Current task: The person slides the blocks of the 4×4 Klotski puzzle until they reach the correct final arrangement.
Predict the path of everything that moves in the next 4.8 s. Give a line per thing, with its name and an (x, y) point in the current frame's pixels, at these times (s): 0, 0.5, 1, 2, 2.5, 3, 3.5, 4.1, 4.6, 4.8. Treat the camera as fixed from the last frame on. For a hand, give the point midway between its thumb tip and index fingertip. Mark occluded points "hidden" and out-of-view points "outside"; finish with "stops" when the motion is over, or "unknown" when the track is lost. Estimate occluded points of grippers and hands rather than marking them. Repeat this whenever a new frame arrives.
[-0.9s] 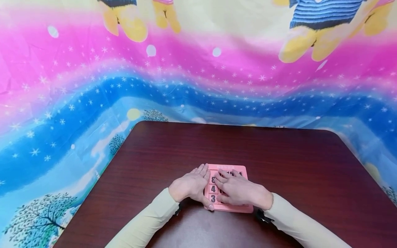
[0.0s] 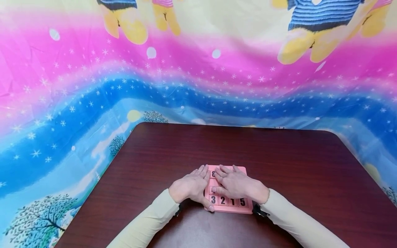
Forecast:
pink tile number 4: (213, 190) (213, 190) (213, 189) (213, 182) stops
pink tile number 3: (213, 200) (213, 200) (213, 200) (213, 200) (213, 200) (213, 200) (213, 199) (213, 191) stops
right hand: (215, 183) (218, 198) (217, 202) (217, 193) (218, 214) (218, 221) (218, 219) (217, 208) (227, 210) (230, 214)

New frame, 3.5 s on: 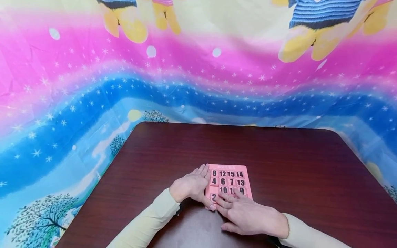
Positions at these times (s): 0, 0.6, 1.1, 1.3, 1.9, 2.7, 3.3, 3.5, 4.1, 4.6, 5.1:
pink tile number 2: (224, 200) (224, 200) (224, 200) (224, 200) (223, 200) (218, 200) (214, 199) stops
pink tile number 1: hidden hidden hidden hidden hidden hidden hidden hidden (233, 200) (229, 200) (223, 200)
right hand: (219, 219) (219, 207) (228, 209) (231, 213) (229, 215) (225, 216) (224, 212) (231, 210) (239, 216) (235, 217) (231, 215)

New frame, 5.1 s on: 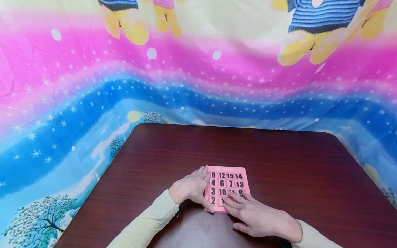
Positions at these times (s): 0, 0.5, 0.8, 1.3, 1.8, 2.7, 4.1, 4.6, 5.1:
pink tile number 5: hidden hidden (242, 202) (240, 202) (234, 202) stops
pink tile number 9: (241, 193) (241, 193) (241, 193) (241, 193) (241, 193) (241, 193) (242, 203) stops
right hand: (230, 217) (237, 214) (246, 216) (246, 220) (241, 222) (244, 207) (245, 211) (241, 200) (240, 197)

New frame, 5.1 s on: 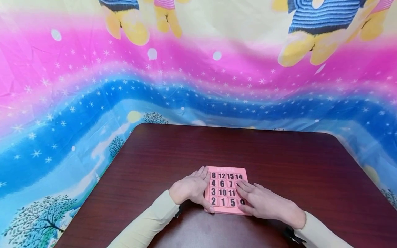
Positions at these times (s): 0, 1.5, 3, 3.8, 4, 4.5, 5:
pink tile number 15: (230, 176) (230, 176) (230, 176) (230, 176) (231, 176) (233, 176) (238, 177)
right hand: (240, 198) (242, 198) (239, 195) (233, 189) (230, 188) (233, 187) (240, 188)

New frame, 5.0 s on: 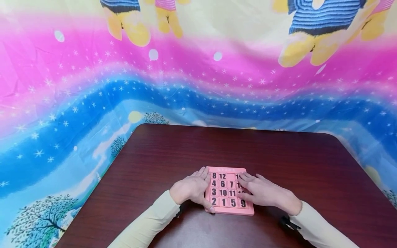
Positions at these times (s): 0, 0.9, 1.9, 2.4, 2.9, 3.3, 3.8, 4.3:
pink tile number 12: (222, 176) (223, 176) (229, 176) (231, 177) hidden hidden hidden hidden
pink tile number 8: (214, 176) (214, 176) (214, 176) (214, 176) (214, 176) (215, 176) (217, 176) (222, 176)
right hand: (240, 188) (225, 188) (229, 188) (232, 188) (219, 186) (216, 186) (219, 187) (226, 187)

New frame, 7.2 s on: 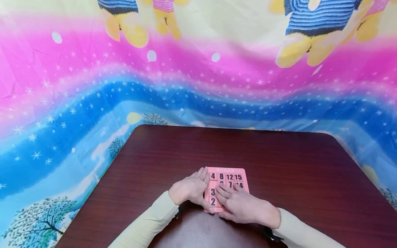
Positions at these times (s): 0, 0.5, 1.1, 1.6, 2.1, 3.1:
pink tile number 3: (213, 192) (213, 192) (212, 186) stops
right hand: (219, 204) (218, 205) (217, 200) (216, 198) (219, 206) (220, 217)

